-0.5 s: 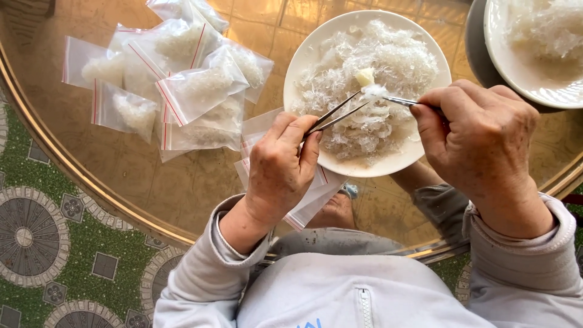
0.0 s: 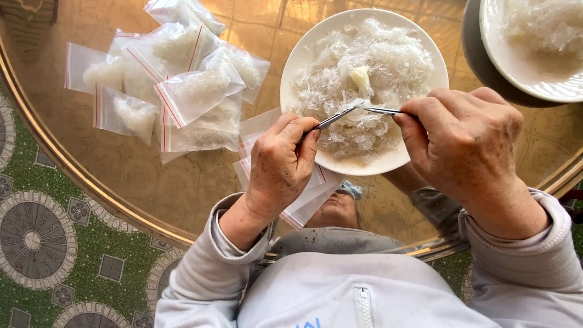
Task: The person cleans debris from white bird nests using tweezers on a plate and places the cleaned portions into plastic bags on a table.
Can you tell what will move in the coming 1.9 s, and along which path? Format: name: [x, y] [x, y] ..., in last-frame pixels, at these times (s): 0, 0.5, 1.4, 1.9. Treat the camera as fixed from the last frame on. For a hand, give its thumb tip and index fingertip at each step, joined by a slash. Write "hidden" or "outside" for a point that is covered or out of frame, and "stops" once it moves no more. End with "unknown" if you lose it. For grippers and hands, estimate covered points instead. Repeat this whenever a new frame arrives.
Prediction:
metal tweezers: [332, 118] [321, 115] [329, 119] [327, 116]
metal tweezers: [389, 111] [389, 111] [394, 106] [401, 106]
right hand: [401, 104]/[408, 114] [402, 105]/[412, 114] [407, 98]/[420, 113] [409, 104]/[422, 105]

